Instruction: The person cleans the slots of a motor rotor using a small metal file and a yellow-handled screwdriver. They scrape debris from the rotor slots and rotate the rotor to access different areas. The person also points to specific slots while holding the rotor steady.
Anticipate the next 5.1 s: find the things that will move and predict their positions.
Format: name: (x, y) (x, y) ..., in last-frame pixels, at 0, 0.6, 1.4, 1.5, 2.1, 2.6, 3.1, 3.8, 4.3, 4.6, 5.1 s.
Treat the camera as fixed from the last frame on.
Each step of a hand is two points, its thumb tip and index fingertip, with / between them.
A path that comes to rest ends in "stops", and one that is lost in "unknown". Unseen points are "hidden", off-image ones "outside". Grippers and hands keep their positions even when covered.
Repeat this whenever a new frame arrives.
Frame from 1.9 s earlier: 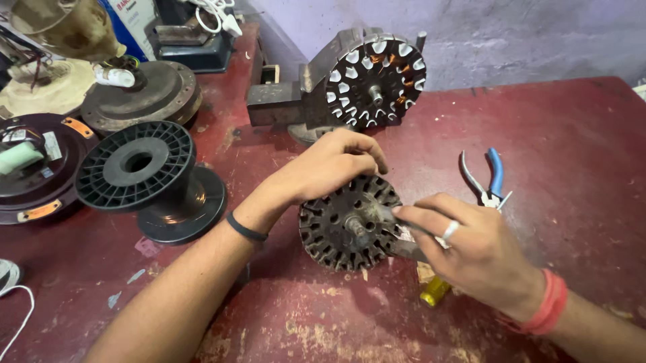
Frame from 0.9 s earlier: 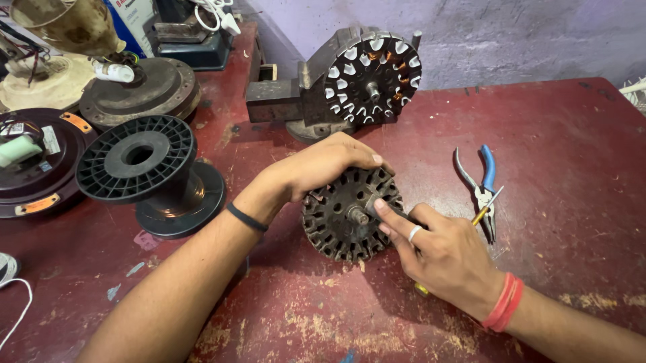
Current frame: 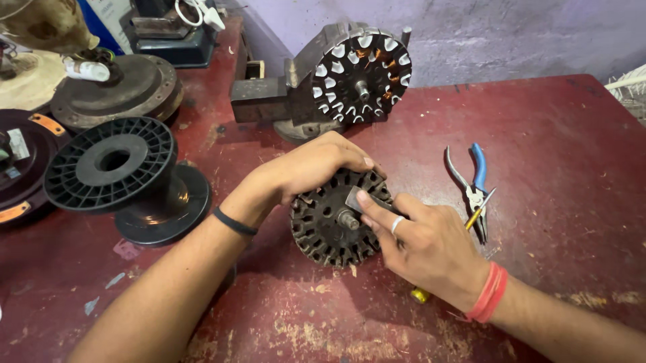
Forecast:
small flat serrated metal blade: (356, 201) (366, 211) (362, 206) (369, 214) (362, 205) (363, 210) (364, 211) (368, 213) (366, 216) (369, 214) (360, 203)

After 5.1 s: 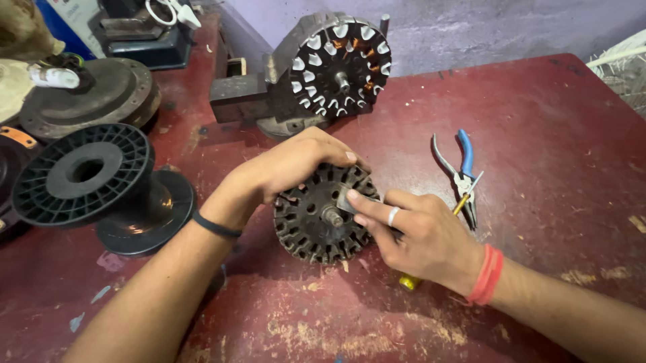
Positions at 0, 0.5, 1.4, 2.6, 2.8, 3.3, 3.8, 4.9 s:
small flat serrated metal blade: (346, 200) (356, 208) (353, 209) (342, 216) (344, 215) (344, 218) (341, 214) (430, 150)
right hand: (368, 226)/(352, 199) (368, 227)/(353, 200) (366, 226)/(348, 199) (369, 232)/(353, 208) (371, 229)/(355, 208) (367, 232)/(349, 209) (369, 230)/(351, 206) (439, 168)/(432, 140)

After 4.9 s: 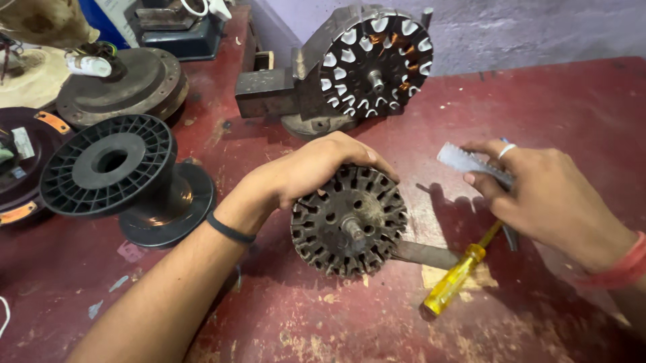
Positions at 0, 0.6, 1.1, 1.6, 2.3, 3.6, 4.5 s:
small flat serrated metal blade: (472, 165) (454, 194) (464, 209) stops
yellow-handled screwdriver: (469, 260) (469, 260) (486, 261) (558, 107) (435, 93) (457, 164) (476, 311)
left hand: (369, 155)/(394, 179) (365, 159)/(393, 177) (365, 160)/(394, 178) (370, 159)/(389, 181) (368, 160)/(370, 183) (369, 163)/(394, 171) (378, 172)/(396, 178)
right hand: (476, 181)/(470, 150) (451, 211)/(450, 199) (531, 240)/(488, 228) (518, 176)/(504, 177) (389, 160)/(391, 146) (385, 184)/(396, 179) (407, 237)/(419, 240)

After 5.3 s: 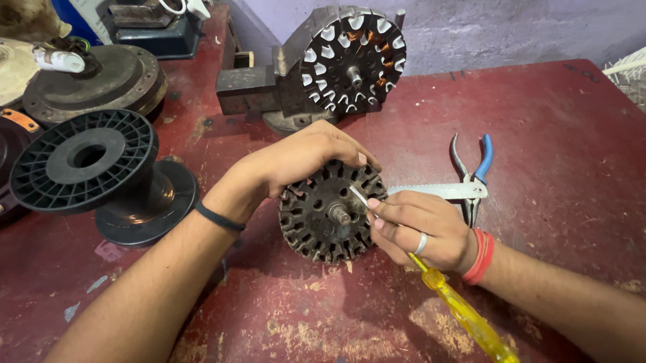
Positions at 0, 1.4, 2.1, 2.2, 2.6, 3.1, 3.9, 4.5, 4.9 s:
yellow-handled screwdriver: (434, 279) (448, 292) (444, 286) (440, 281) (447, 291) (439, 277) (450, 288) (451, 287) (444, 284)

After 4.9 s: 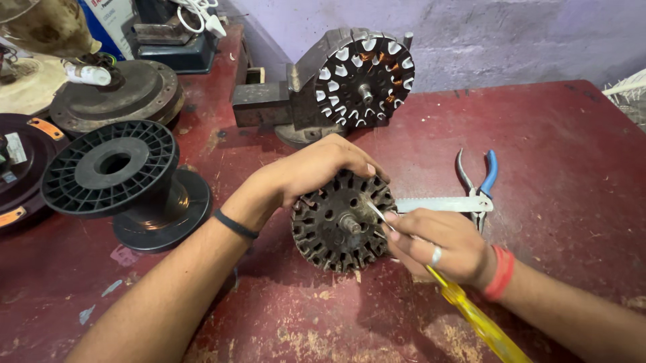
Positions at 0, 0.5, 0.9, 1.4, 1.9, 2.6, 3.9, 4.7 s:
yellow-handled screwdriver: (452, 293) (452, 298) (461, 309) (441, 287) (458, 303) (446, 292) (443, 288) (450, 298)

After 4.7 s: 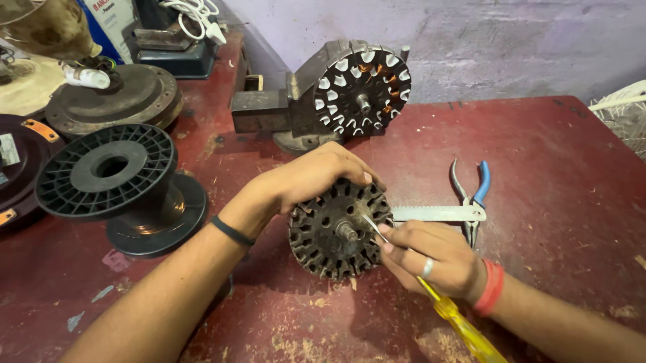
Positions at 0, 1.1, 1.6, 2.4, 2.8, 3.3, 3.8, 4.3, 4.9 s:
yellow-handled screwdriver: (445, 308) (445, 305) (440, 301) (487, 291) (497, 284) (483, 269) (465, 272) (405, 228) (522, 216)
right hand: (382, 242)/(390, 245) (385, 242)/(394, 245) (384, 241)/(393, 243) (412, 217)/(427, 218) (424, 208)/(437, 206) (415, 200)/(419, 181) (411, 201)/(412, 176) (446, 166)/(435, 145) (400, 232)/(381, 216)

